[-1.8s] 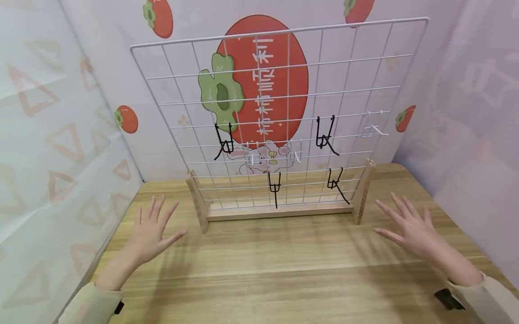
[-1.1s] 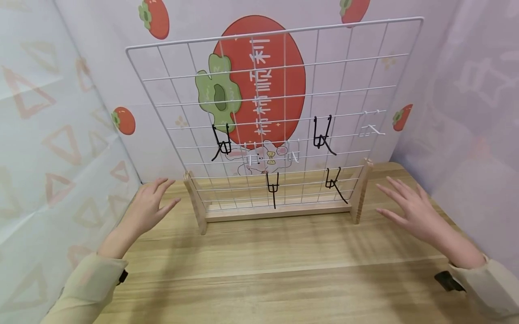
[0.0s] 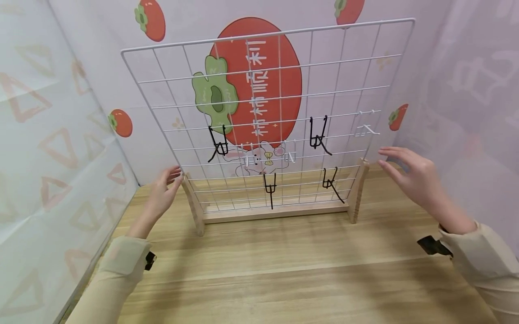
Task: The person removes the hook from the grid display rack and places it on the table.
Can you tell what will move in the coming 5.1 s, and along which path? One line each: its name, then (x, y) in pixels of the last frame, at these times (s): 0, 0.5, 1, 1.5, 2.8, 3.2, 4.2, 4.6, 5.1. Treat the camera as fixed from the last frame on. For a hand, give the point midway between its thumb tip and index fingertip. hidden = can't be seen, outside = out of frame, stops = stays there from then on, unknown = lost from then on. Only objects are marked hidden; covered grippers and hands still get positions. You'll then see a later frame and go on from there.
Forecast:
white wire hook: (366, 126) (366, 126) (366, 126) (366, 126) (371, 122) (368, 139) (356, 174) (356, 185) (355, 198)
right hand: (381, 157) (385, 141) (378, 135) (375, 134) (387, 130) (385, 148) (372, 181) (370, 191) (368, 202)

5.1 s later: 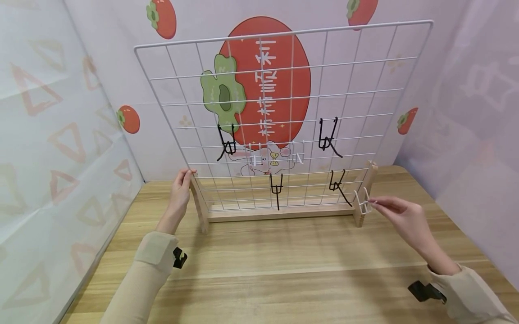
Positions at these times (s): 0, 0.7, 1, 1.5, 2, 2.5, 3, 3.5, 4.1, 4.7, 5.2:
white wire hook: (362, 202) (359, 216) (356, 220) (353, 226) (351, 228) (349, 229) (348, 229) (346, 229) (345, 229) (345, 231) (350, 233)
right hand: (376, 206) (369, 218) (364, 223) (359, 227) (356, 230) (353, 230) (352, 235) (349, 239) (345, 242) (345, 237) (348, 225)

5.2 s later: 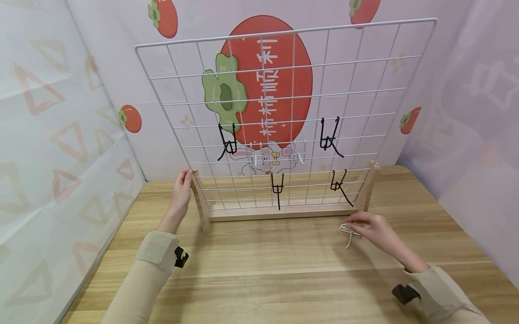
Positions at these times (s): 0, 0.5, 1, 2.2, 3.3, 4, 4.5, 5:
right hand: (349, 226) (352, 216) (350, 204) (348, 201) (351, 186) (355, 179) (357, 186) (354, 195)

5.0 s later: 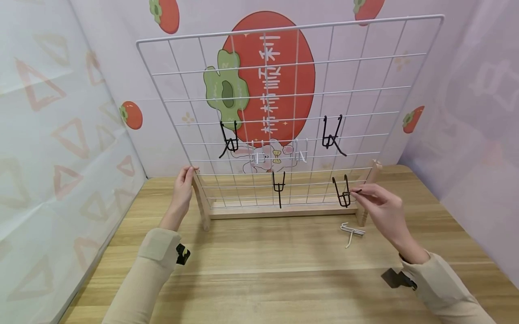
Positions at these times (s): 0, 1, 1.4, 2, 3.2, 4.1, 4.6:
black wire hook: (343, 193) (337, 212) (335, 217) (334, 222) (334, 228) stops
right hand: (356, 195) (346, 213) (343, 216) (339, 222) (335, 231) (334, 238) (332, 244)

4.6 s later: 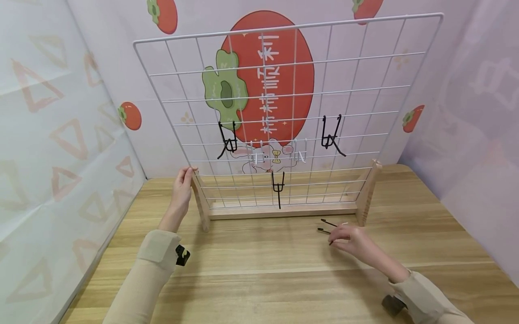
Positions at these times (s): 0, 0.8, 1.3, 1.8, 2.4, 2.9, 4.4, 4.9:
right hand: (332, 244) (330, 253) (329, 255) (329, 251) (331, 236) (335, 219) (346, 168) (344, 157)

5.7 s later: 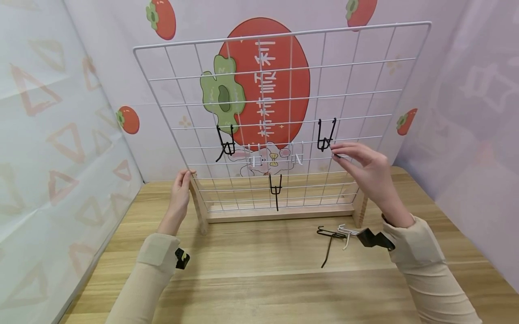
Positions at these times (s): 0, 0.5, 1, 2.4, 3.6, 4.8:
black wire hook: (326, 141) (327, 142) (328, 141) (333, 128) (328, 153) (322, 191)
right hand: (337, 158) (339, 146) (340, 138) (346, 116) (340, 148) (329, 187)

